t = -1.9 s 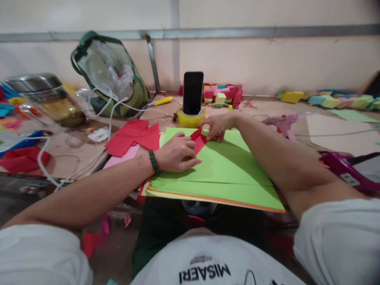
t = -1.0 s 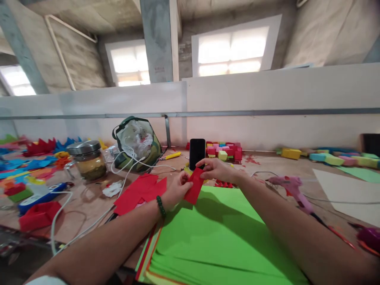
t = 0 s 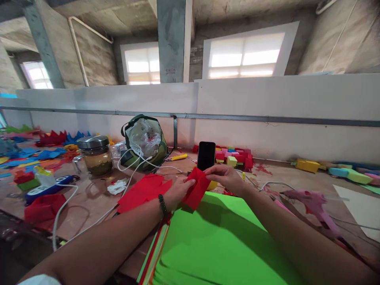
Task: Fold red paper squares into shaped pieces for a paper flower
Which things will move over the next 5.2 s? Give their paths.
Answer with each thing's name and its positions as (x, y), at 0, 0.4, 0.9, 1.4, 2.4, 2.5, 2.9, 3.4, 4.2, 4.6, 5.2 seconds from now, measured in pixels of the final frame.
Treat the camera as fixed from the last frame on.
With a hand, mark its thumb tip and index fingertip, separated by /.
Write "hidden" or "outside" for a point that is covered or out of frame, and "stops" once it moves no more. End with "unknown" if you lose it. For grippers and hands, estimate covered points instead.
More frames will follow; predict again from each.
creased red paper square: (197, 188) (199, 193) (195, 190) (206, 193) (206, 186) (205, 185) (202, 185) (208, 185) (200, 206) (199, 212) (201, 212)
left hand: (202, 180)/(201, 184) (203, 187)/(200, 184) (201, 187)/(197, 184) (204, 198)/(200, 195) (192, 176)/(188, 178) (192, 178)/(189, 178) (190, 181)/(187, 181) (177, 168)/(176, 173) (201, 201)/(203, 200) unknown
right hand: (206, 176)/(205, 176) (203, 187)/(210, 182) (205, 182)/(203, 184) (212, 175)/(210, 173) (206, 182)/(205, 181) (205, 182)/(205, 181) (204, 183)/(204, 182) (217, 185)/(215, 182) (208, 191)/(208, 190) (208, 195)/(209, 191) (212, 196)/(210, 191)

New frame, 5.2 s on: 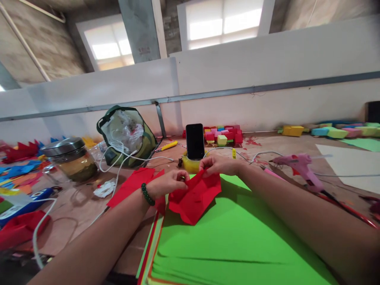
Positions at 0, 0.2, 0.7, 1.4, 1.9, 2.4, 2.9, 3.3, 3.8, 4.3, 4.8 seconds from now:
creased red paper square: (195, 196) (197, 201) (194, 187) (201, 196) (196, 185) (194, 190) (192, 189) (193, 184) (187, 164) (187, 165) (189, 169)
left hand: (191, 190)/(188, 184) (194, 192)/(192, 188) (182, 183)/(186, 180) (195, 187)/(192, 188) (195, 179)/(187, 177) (191, 178)/(187, 176) (191, 180)/(188, 175) (186, 177)/(181, 175) (175, 168)/(177, 168) (182, 171)/(184, 166) (182, 172)/(184, 171)
right hand: (204, 178)/(202, 174) (205, 181)/(201, 178) (205, 169)/(205, 166) (206, 172)/(200, 170) (198, 162)/(194, 154) (201, 169)/(195, 161) (198, 173)/(200, 174) (199, 174)/(200, 172) (198, 162)/(200, 164) (197, 162)/(194, 167) (196, 164)/(189, 170)

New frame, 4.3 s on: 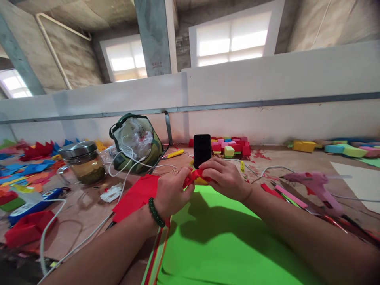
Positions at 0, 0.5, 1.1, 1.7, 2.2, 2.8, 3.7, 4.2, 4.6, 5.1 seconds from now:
creased red paper square: (195, 176) (196, 181) (197, 183) (194, 190) (202, 177) (194, 180) (201, 187) (201, 190) (197, 187) (197, 181)
left hand: (190, 181)/(192, 176) (189, 183)/(191, 182) (188, 183)/(192, 177) (190, 178)/(193, 176) (194, 186)/(199, 182) (183, 184)/(189, 177) (198, 183)/(194, 186) (195, 184)/(199, 184) (201, 178)/(194, 161) (199, 181)/(196, 163)
right hand: (205, 174)/(202, 178) (204, 176)/(197, 181) (207, 177)/(199, 177) (197, 175)/(195, 156) (206, 161)/(207, 147) (205, 167)/(201, 157) (201, 165)/(197, 159) (200, 177)/(195, 161) (204, 170)/(196, 163) (203, 173)/(199, 166)

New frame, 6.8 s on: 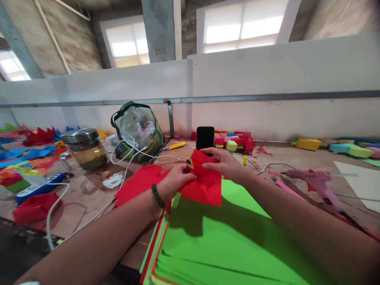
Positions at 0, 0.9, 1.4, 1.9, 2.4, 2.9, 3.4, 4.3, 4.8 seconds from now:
creased red paper square: (203, 182) (201, 170) (202, 174) (198, 177) stops
left hand: (197, 178)/(196, 173) (190, 171)/(185, 168) (190, 173)/(187, 172) (192, 173)/(190, 171) (189, 173)/(190, 170) (194, 172)/(191, 169) (191, 173)/(190, 172) (195, 174)/(193, 172) (192, 175)/(193, 171)
right hand: (202, 165)/(198, 153) (203, 171)/(206, 165) (200, 172)/(201, 168) (202, 171)/(195, 168) (198, 174)/(190, 168) (199, 171)/(192, 168) (199, 169)/(192, 167) (201, 167)/(193, 157) (201, 167)/(192, 155)

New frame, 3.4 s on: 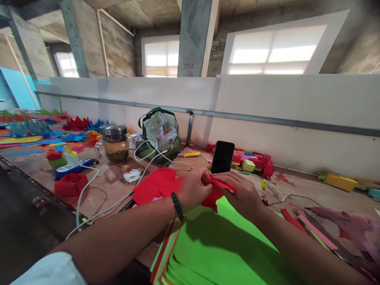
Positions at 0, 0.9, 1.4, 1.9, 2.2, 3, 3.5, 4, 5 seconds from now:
creased red paper square: (214, 192) (214, 193) (214, 192) (215, 191) (218, 190) (218, 195) (218, 196) (217, 198) (217, 200)
left hand: (208, 185)/(208, 184) (212, 187)/(210, 185) (209, 187)/(210, 184) (209, 183)/(210, 183) (210, 182)/(212, 182) (212, 183)/(212, 184) (212, 184)/(211, 186) (210, 183)/(215, 179) (207, 188)/(210, 188)
right hand: (218, 183)/(211, 179) (221, 182)/(215, 170) (221, 182)/(214, 168) (222, 184)/(218, 182) (224, 178)/(219, 177) (222, 180)/(215, 180) (222, 182)/(214, 181) (220, 185)/(214, 182) (227, 184)/(215, 170)

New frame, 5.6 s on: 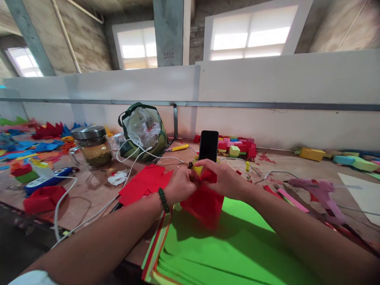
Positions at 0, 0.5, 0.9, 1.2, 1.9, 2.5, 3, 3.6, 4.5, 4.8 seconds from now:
creased red paper square: (204, 199) (205, 196) (204, 188) (203, 187) (205, 188) (205, 188) (207, 185) (201, 171) (205, 173) (205, 175)
left hand: (198, 185)/(201, 188) (199, 182)/(200, 185) (199, 179)/(202, 179) (196, 175)/(200, 175) (194, 178)/(198, 178) (198, 176)/(200, 176) (199, 178)/(198, 178) (190, 164)/(188, 164) (193, 168)/(191, 167) (194, 169)/(191, 168)
right hand: (205, 180)/(194, 166) (207, 165)/(207, 150) (210, 166)/(204, 146) (208, 176)/(200, 162) (205, 171)/(202, 171) (206, 164)/(201, 166) (209, 157)/(210, 161) (214, 152)/(214, 157) (208, 163)/(208, 159) (210, 163)/(209, 161)

